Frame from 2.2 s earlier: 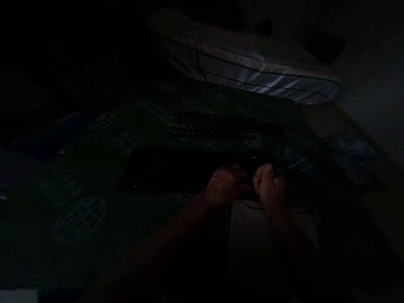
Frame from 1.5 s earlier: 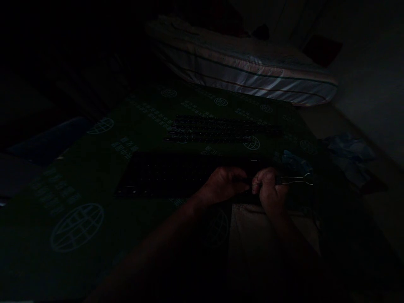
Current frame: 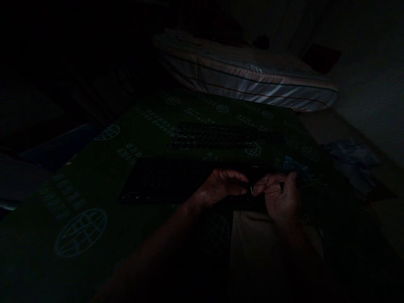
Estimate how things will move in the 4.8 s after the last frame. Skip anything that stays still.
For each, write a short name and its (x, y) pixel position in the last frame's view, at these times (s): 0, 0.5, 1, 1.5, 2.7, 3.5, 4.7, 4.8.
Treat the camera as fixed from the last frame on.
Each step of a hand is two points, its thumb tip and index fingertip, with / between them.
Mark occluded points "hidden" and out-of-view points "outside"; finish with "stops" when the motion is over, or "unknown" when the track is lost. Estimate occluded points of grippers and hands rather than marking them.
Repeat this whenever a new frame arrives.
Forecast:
wire keycap puller: (279, 185) (270, 181) (258, 182) (265, 139) stops
black keycap: (248, 185) (246, 179) (245, 178) (258, 144) stops
left hand: (247, 192)/(249, 183) (244, 190)/(245, 173) (242, 190)/(242, 170) (242, 186)/(240, 174) (221, 162)/(222, 157) (220, 160)/(221, 158) (222, 163)/(223, 160) (222, 164)/(223, 161)
right hand: (294, 174)/(270, 185) (260, 181)/(255, 175) (246, 187)/(241, 182) (257, 149)/(257, 144) (255, 149)/(254, 145) (258, 148)/(257, 144) stops

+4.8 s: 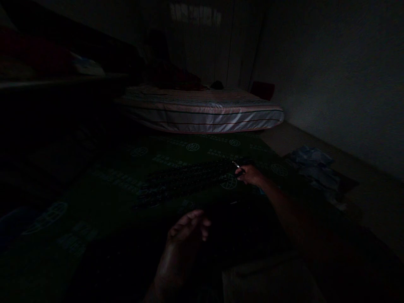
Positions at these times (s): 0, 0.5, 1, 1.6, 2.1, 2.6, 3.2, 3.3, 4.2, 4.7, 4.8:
wire keycap puller: (240, 169) (240, 170) (240, 170) (240, 169) (246, 166) (268, 160) (268, 211) (273, 221) (289, 297) outside outside
left hand: (201, 220)/(202, 214) (202, 219)/(203, 214) (202, 218)/(204, 214) (201, 220)/(204, 215) (202, 220)/(204, 215) (198, 218)/(201, 212) (199, 221)/(199, 216) (214, 238)/(212, 228) outside outside (252, 301)/outside
right hand: (238, 179)/(236, 175) (238, 180)/(235, 174) (238, 180)/(235, 176) (239, 180)/(235, 175) (240, 172)/(238, 169) (263, 151)/(251, 165) (258, 219)/(256, 212) (264, 227)/(260, 221) outside/(272, 295) outside outside

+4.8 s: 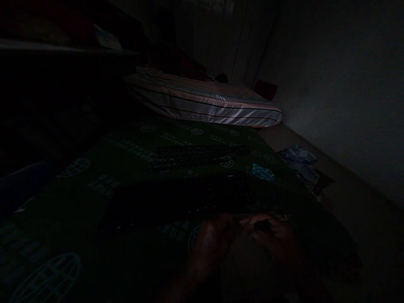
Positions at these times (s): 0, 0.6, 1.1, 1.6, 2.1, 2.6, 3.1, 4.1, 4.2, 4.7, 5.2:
wire keycap puller: (263, 226) (266, 206) (260, 197) (246, 180) (246, 180) (245, 182) (244, 185) (246, 183) (245, 184) (248, 186) (252, 185)
left hand: (236, 229)/(237, 234) (243, 214)/(243, 220) (241, 207)/(242, 211) (234, 193)/(235, 194) (234, 192)/(235, 193) (233, 192)/(235, 192) (227, 192)/(229, 198) (232, 197)/(233, 197) (234, 198)/(235, 195) (235, 197)/(236, 197) (236, 199)/(236, 199)
right hand: (252, 233)/(250, 230) (257, 212)/(254, 211) (252, 203)/(251, 203) (240, 189)/(240, 189) (241, 190)/(241, 189) (239, 191)/(239, 191) (238, 191)/(239, 188) (239, 188)/(238, 187) (239, 187)/(237, 187) (242, 185)/(239, 188) (246, 184)/(243, 191)

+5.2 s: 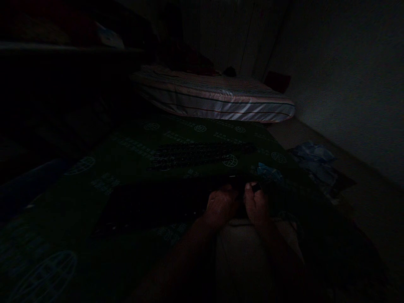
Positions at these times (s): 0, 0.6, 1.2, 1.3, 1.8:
wire keycap puller: (255, 188) (256, 188) (251, 189) (250, 195) (251, 191)
left hand: (237, 201)/(237, 201) (237, 196)/(240, 194) (235, 190)/(236, 190) (235, 191)/(236, 191) (239, 195)/(240, 194)
right hand: (248, 186)/(245, 193) (248, 187)/(245, 192) (246, 192)/(239, 183) (244, 195)/(237, 185) (243, 194)/(239, 192)

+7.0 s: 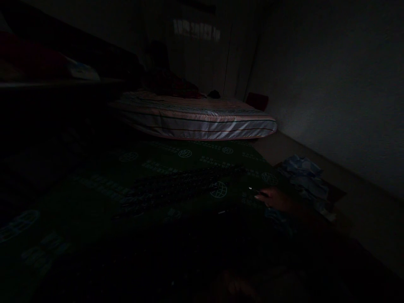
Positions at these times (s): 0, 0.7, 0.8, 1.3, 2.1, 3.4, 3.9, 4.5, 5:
wire keycap puller: (259, 193) (278, 216) (279, 232) (275, 282) (272, 261) (259, 237) (245, 231) (244, 229) (245, 233)
left hand: outside/(262, 297) outside outside outside outside outside outside (228, 246)/(233, 239) (227, 240)/(233, 237)
right hand: (256, 196)/(261, 202) (265, 213)/(261, 220) (264, 229)/(261, 238) (265, 276)/(259, 295) (260, 262)/(254, 257) (242, 236)/(246, 239) (237, 234)/(239, 234) (239, 235)/(238, 233) (241, 235)/(239, 233)

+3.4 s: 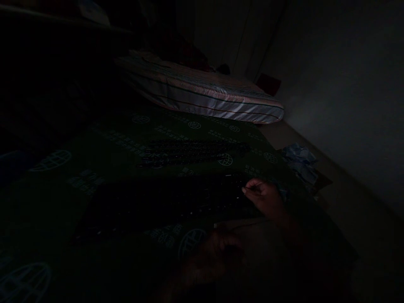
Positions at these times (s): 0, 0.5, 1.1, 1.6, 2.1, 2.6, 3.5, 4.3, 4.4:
wire keycap puller: (256, 191) (245, 189) (243, 188) (244, 190) (245, 192) (247, 191) (256, 185) stops
left hand: (245, 262)/(246, 261) (240, 259)/(246, 261) (230, 197)/(233, 195) (228, 195)/(232, 194) (228, 195)/(232, 196) (231, 194)/(234, 195) (236, 189)/(235, 188) (235, 185)/(233, 184) (234, 184)/(232, 183)
right hand: (243, 190)/(245, 192) (238, 190)/(239, 191) (239, 192)/(238, 191) (240, 192)/(239, 190) (241, 193)/(240, 192) (242, 191)/(243, 190) (248, 179)/(243, 186) (254, 176)/(245, 189) (254, 176)/(245, 189)

